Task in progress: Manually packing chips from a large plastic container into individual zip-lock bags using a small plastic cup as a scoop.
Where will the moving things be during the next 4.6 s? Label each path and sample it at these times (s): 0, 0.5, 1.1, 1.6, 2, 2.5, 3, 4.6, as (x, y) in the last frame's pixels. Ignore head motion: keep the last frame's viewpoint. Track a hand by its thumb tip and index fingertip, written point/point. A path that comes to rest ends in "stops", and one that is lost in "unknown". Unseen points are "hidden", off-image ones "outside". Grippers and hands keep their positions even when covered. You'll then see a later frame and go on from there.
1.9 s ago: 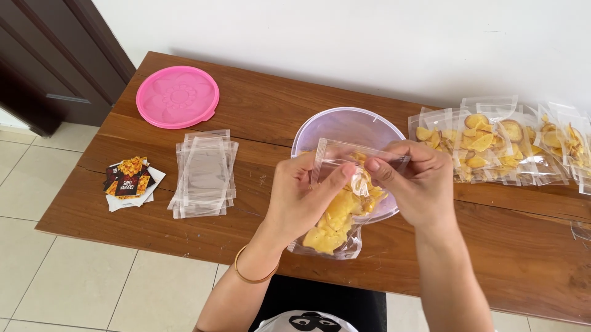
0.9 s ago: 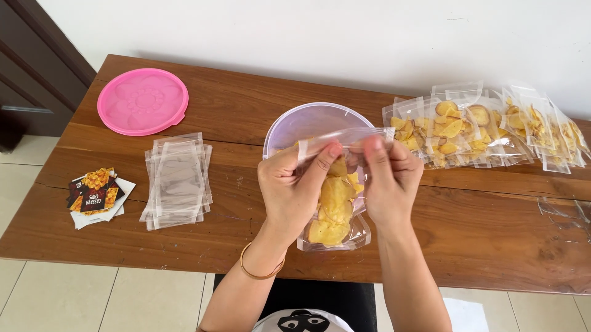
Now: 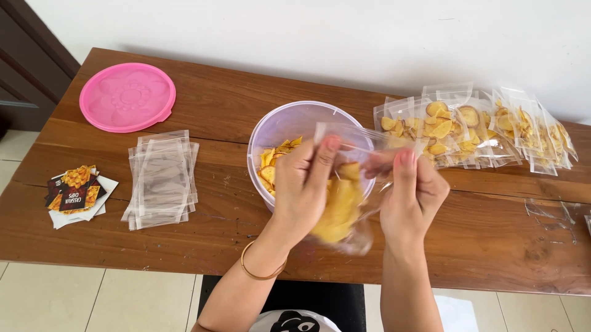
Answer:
clear zip-lock bag filled with chips: (345, 192) (328, 192) (452, 101) (381, 118) (385, 115) (368, 111) stops
left hand: (335, 138)/(349, 156) (293, 111)/(323, 132) (480, 191)/(443, 137) (391, 144)/(376, 134) (387, 136)/(379, 126) (387, 139)/(382, 128) (381, 147)/(382, 135) (295, 291)/(302, 292)
right hand: (409, 150)/(373, 159) (372, 205)/(333, 191) (471, 132)/(464, 143) (395, 129)/(397, 125) (401, 135)/(407, 133) (388, 161)/(389, 159) (387, 162)/(388, 158) (293, 289)/(294, 266)

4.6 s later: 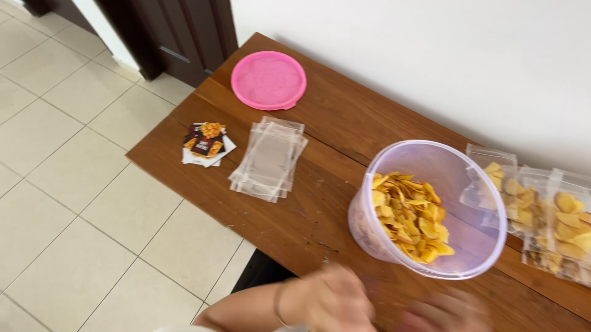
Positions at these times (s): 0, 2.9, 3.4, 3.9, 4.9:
clear zip-lock bag: (271, 159) (271, 159) (271, 159) (273, 157) (286, 167)
right hand: (357, 325)/(363, 301) (278, 177)/(285, 174) (281, 177)/(288, 169) (287, 172)/(286, 166) (301, 227)/(298, 212)

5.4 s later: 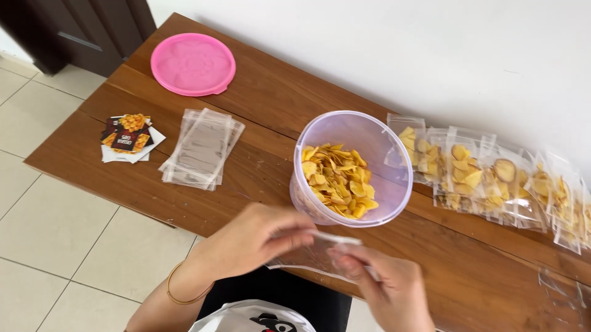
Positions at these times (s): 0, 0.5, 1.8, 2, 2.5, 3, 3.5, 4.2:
clear zip-lock bag: (314, 255) (270, 208) (266, 195) (265, 194) (262, 193) (262, 184) (266, 187) (261, 185)
left hand: (306, 240)/(310, 236) (304, 241)/(273, 248) (295, 233)/(262, 233) (290, 232)/(261, 230) (283, 234)/(262, 228) (292, 252)/(257, 224) (297, 258)/(261, 228) (297, 257)/(263, 232)
right hand: (344, 264)/(337, 250) (293, 260)/(289, 222) (287, 246)/(279, 216) (284, 243)/(277, 215) (279, 243)/(276, 214) (292, 235)/(280, 212) (295, 239)/(286, 215) (297, 240)/(284, 218)

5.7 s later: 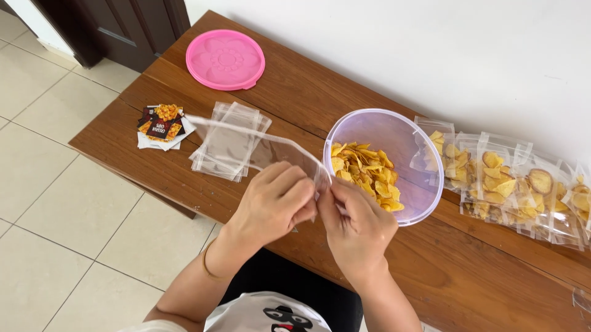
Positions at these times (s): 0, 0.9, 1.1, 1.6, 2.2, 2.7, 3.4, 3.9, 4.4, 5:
clear zip-lock bag: (263, 155) (301, 167) (304, 167) (303, 161) (320, 173) (314, 160) (312, 149) (326, 141) (324, 148) (320, 146)
long yellow chips: hidden hidden hidden hidden hidden hidden hidden (409, 141) (368, 148) hidden
left hand: (304, 185)/(302, 201) (337, 166)/(353, 147) (336, 167)/(356, 152) (331, 173)/(351, 139) (337, 161)/(341, 162) (330, 178)/(338, 119) (333, 171)/(354, 108) (352, 171)/(368, 101) (361, 168)/(377, 95) (357, 162)/(392, 116)
right hand: (328, 187)/(325, 185) (341, 169)/(335, 163) (338, 165)/(359, 181) (324, 200)/(318, 177) (294, 238)/(302, 172) (393, 148)/(389, 144) (359, 152)/(360, 161) (454, 141)/(456, 146) (383, 142)/(388, 141) (363, 164)/(349, 169)

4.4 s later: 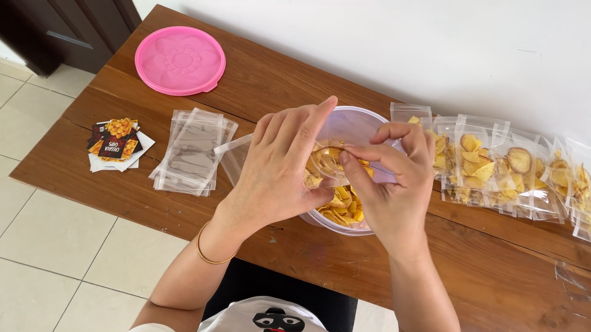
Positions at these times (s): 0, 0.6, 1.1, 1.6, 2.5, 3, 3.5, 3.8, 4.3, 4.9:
clear zip-lock bag: (282, 164) (278, 162) (278, 158) (275, 156) (285, 158) (282, 159) (280, 161) (282, 160) (282, 153) (294, 143)
left hand: (327, 179)/(330, 105) (323, 172)/(349, 126) (308, 171)/(335, 109) (309, 171)/(328, 107) (321, 178)/(326, 112) (316, 170)/(337, 117) (317, 176)/(336, 120) (317, 177)/(335, 118) (317, 166)/(334, 111) (329, 160)/(344, 94)
right hand: (345, 153)/(350, 152) (326, 178)/(313, 183) (361, 151)/(353, 163) (357, 152)/(354, 141) (359, 148)/(352, 145) (356, 169)/(366, 172) (380, 165)/(373, 153) (345, 164)/(338, 150) (365, 165)/(361, 169) (405, 138)/(406, 128)

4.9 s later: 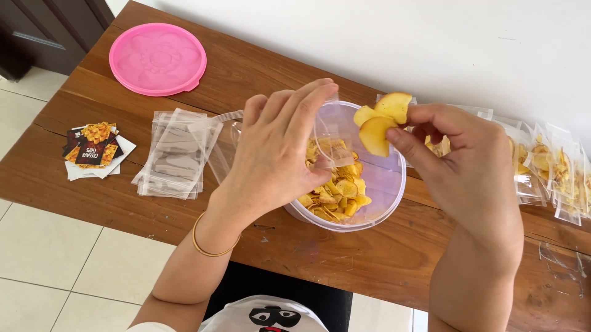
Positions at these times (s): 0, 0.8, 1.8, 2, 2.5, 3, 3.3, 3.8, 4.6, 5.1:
clear zip-lock bag: (280, 143) (304, 153) (273, 148) (276, 149) (285, 152) (289, 156) (301, 158) (325, 136) (302, 142) (306, 145)
bunch of round yellow chips: (381, 122) (363, 159) hidden hidden hidden hidden hidden hidden hidden hidden
left hand: (316, 158)/(329, 91) (345, 173)/(372, 108) (317, 164)/(327, 93) (316, 164)/(333, 99) (327, 170)/(345, 101) (338, 172)/(354, 104) (354, 168)/(358, 99) (361, 187)/(316, 87) (319, 146)/(315, 110) (325, 164)/(327, 111)
right hand: (392, 133)/(393, 122) (375, 151)/(361, 138) (348, 184)/(360, 183) (346, 193)/(355, 191) (382, 142)/(390, 134) (373, 179)/(335, 152) (341, 169)/(331, 168) (369, 123)/(363, 117) (332, 188)/(338, 186) (398, 145)/(410, 143)

